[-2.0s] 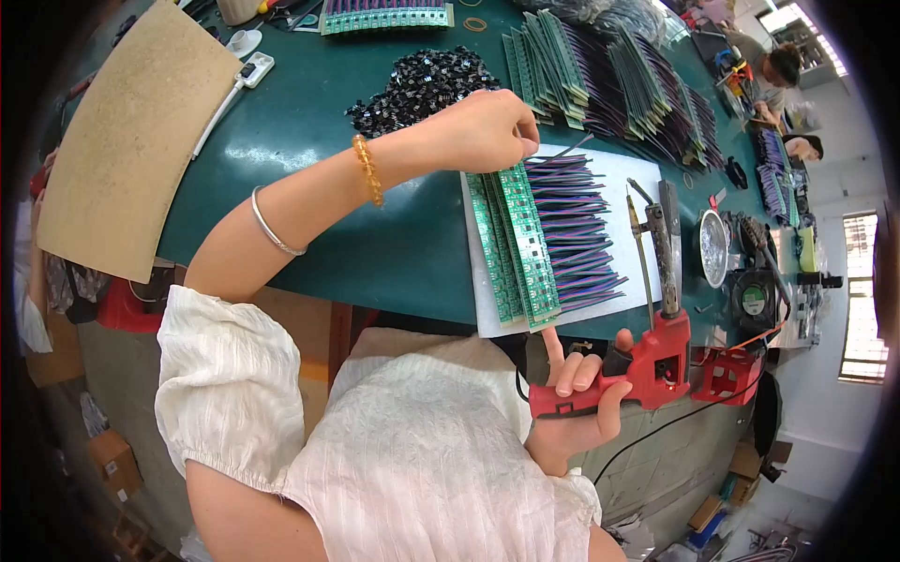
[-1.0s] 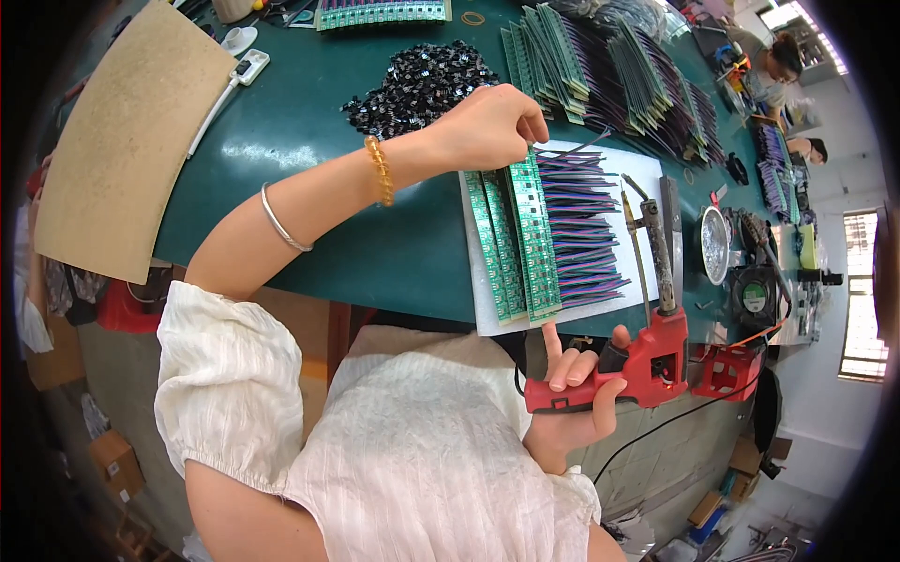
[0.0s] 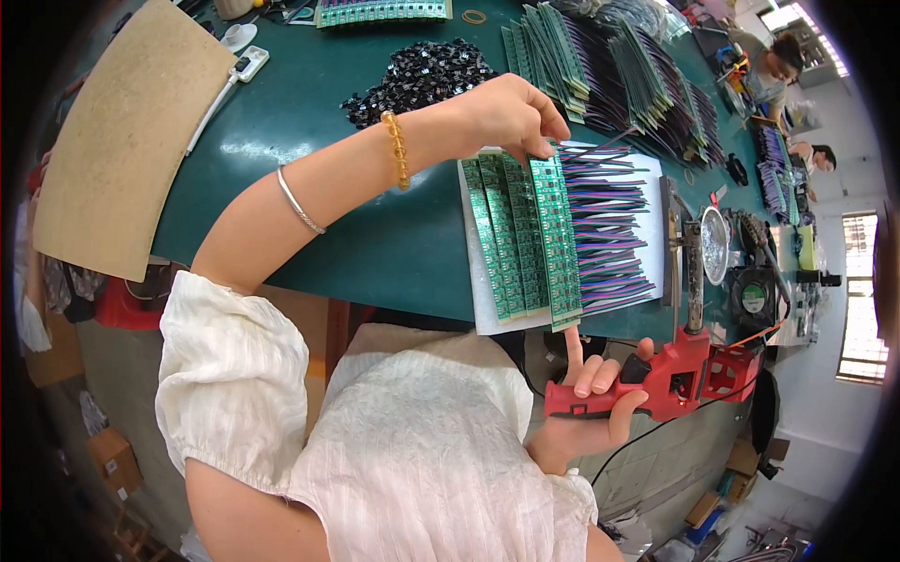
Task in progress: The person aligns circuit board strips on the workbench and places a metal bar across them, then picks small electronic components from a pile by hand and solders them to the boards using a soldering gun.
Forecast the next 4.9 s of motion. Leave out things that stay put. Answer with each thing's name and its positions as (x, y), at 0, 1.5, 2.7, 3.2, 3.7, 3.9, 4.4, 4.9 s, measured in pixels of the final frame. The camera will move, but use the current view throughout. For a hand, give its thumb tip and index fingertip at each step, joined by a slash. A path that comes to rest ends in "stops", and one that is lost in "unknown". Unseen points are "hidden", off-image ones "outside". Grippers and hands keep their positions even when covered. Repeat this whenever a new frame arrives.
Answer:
green circuit strip with wires: (558, 242) (564, 233) (577, 237) (581, 242) (598, 242) (607, 239) (576, 229) (586, 231)
left hand: (555, 154)/(564, 142) (560, 156)/(567, 146) (564, 143)/(548, 136) (575, 158)/(557, 153) (576, 157)/(580, 138) (581, 155)/(589, 138) (555, 159)/(566, 143) (561, 163)/(564, 145)

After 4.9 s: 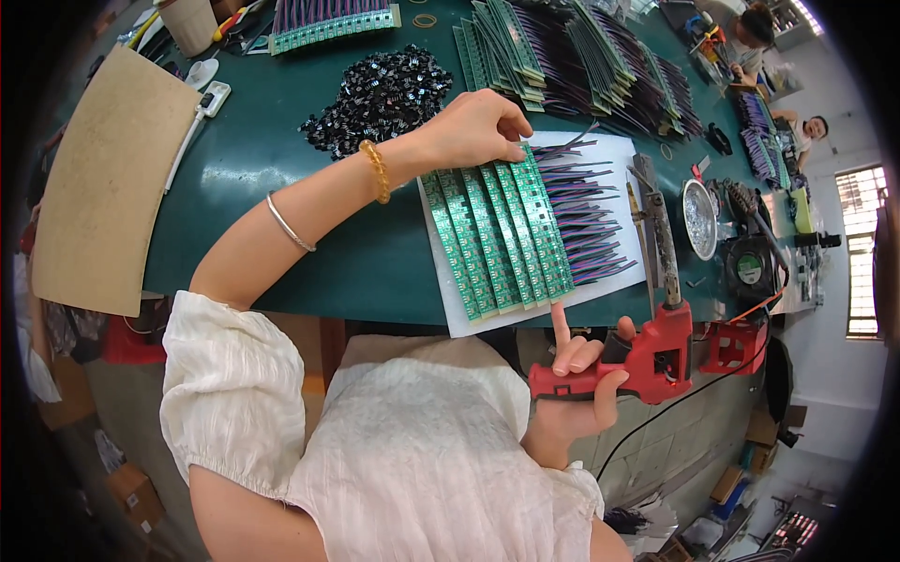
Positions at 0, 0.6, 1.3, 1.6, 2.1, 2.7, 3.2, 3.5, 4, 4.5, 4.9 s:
red soldering gun: (657, 353) (649, 350) (641, 350) (646, 352) (637, 351) (632, 348) (633, 344) (633, 340) (638, 342) (636, 335) (641, 332)
left hand: (523, 155)/(526, 137) (473, 146)/(480, 137) (464, 148)/(470, 138) (473, 148)/(481, 139) (469, 145)/(477, 138) (458, 147)/(460, 141) (460, 146)/(460, 142) (451, 149)/(469, 142) stops
right hand: (630, 371)/(627, 312) (624, 373)/(614, 313) (613, 374)/(602, 313) (621, 378)/(611, 314) (609, 378)/(598, 316) (605, 373)/(591, 314) (608, 369)/(594, 312) (610, 363)/(593, 309) (616, 363)/(600, 307) (614, 354)/(597, 303) (622, 352)/(605, 301)

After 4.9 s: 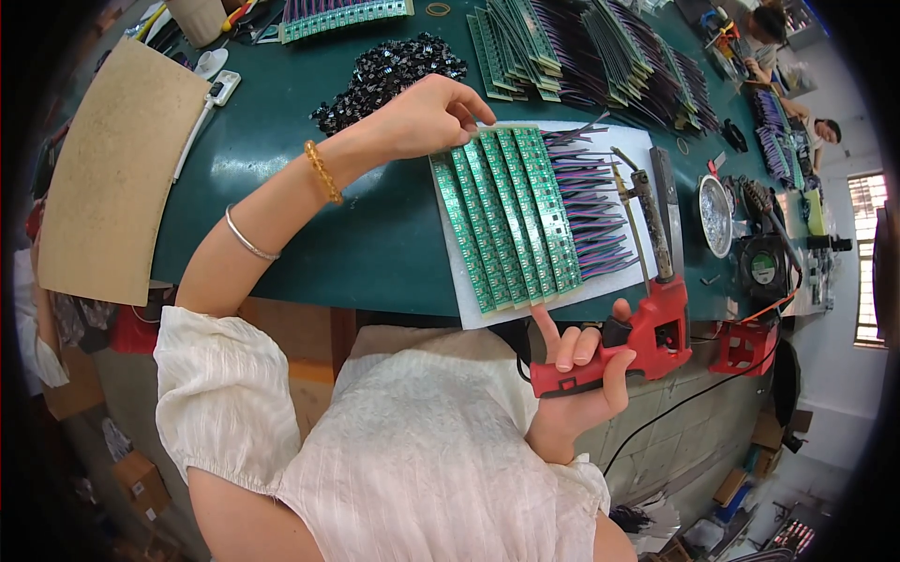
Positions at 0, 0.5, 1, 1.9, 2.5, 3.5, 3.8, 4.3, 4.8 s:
red soldering gun: (657, 329) (655, 326) (659, 338) (670, 349) (688, 324) (690, 336) (686, 334) stops
green circuit strip with wires: hidden hidden hidden hidden (629, 27) (581, 199) (585, 205) (593, 188) (631, 218)
left hand: (459, 139)/(487, 127) (457, 141)/(484, 127) (460, 136)/(470, 122) (505, 229)/(545, 182) (565, 53)/(595, 20) (543, 198)/(579, 185) (527, 201)/(569, 186) (529, 143)/(553, 127) (547, 110)/(565, 98)
right hand: (637, 349)/(621, 296) (633, 346)/(618, 294) (636, 358)/(625, 307) (642, 360)/(641, 316) (668, 341)/(663, 297) (674, 343)/(675, 302) (667, 343)/(669, 301) stops

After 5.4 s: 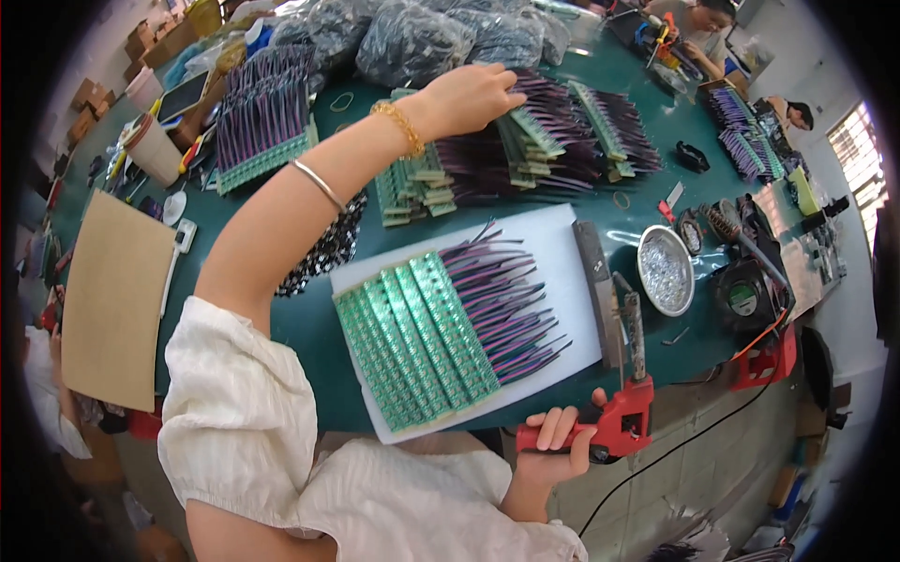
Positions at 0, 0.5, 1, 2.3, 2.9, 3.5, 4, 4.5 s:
red soldering gun: (626, 416) (662, 458) (652, 449) (621, 350) (584, 386) (624, 394) hidden hidden
dark metal bar: (600, 291) (600, 291) (600, 291) (599, 286) (521, 304) (509, 300) stops
green circuit strip with wires: (530, 124) (502, 324) (483, 329) (487, 322) stops
left hand: (497, 104)/(513, 99) (473, 323)/(505, 297) (456, 333)/(490, 301) (570, 240)/(590, 233) (466, 251)/(495, 230) (477, 397)/(511, 345) (481, 423)/(513, 373) (475, 400)/(492, 341)
right hand: (599, 425)/(601, 387) (636, 461)/(651, 418) (625, 454)/(636, 412) (609, 375)/(642, 347) (551, 389)/(582, 372) (581, 399)/(613, 385) unknown

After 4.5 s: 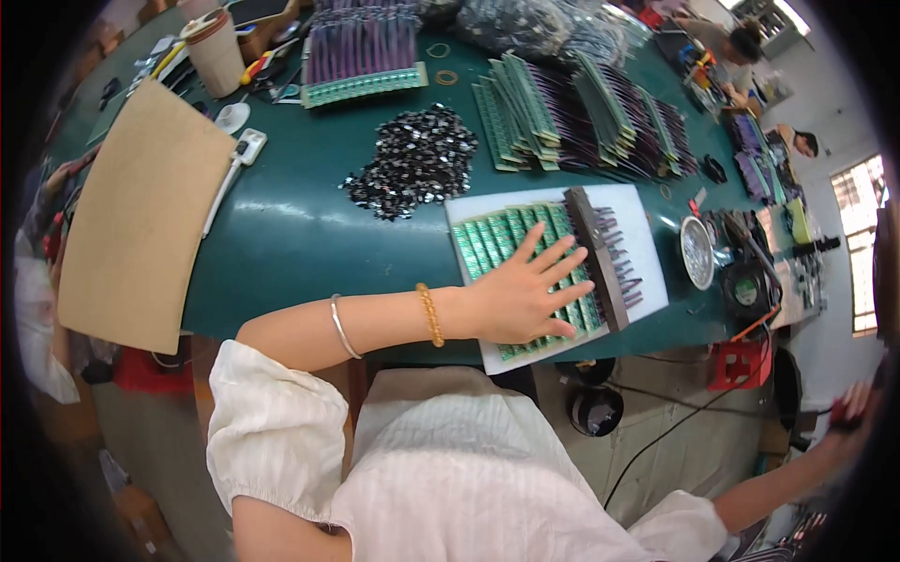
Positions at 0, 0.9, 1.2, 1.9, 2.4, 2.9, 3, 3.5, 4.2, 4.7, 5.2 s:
red soldering gun: (852, 414) (657, 311) (651, 312) (601, 300) (596, 313) (619, 363) (615, 358) (603, 343) (599, 342) stops
small black component: hidden hidden (418, 201) (526, 314) (522, 324) (453, 227) (452, 228) (452, 231) (452, 230) (451, 230) hidden
left hand: (569, 334)/(587, 283) (399, 233)/(401, 229) (403, 233)/(414, 220) (511, 328)/(516, 307) (496, 328)/(510, 311) (442, 244)/(440, 235) stops

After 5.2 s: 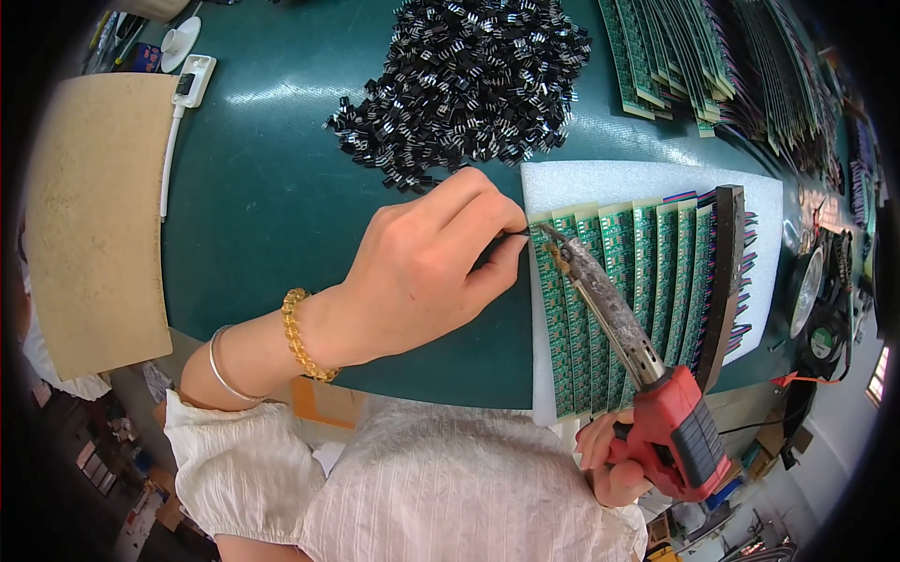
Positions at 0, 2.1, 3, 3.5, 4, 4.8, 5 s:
red soldering gun: (674, 424) (679, 436) (791, 408) (784, 427) (748, 448) (715, 442) (715, 441)
small black component: hidden hidden hidden (326, 114) (322, 138) (399, 203) (399, 220)
right hand: (629, 489)/(624, 403) (639, 493)/(636, 406) (783, 401)/(784, 383) (768, 424)/(779, 394) (721, 471)/(736, 399) (671, 475)/(681, 393) (674, 470)/(682, 393)

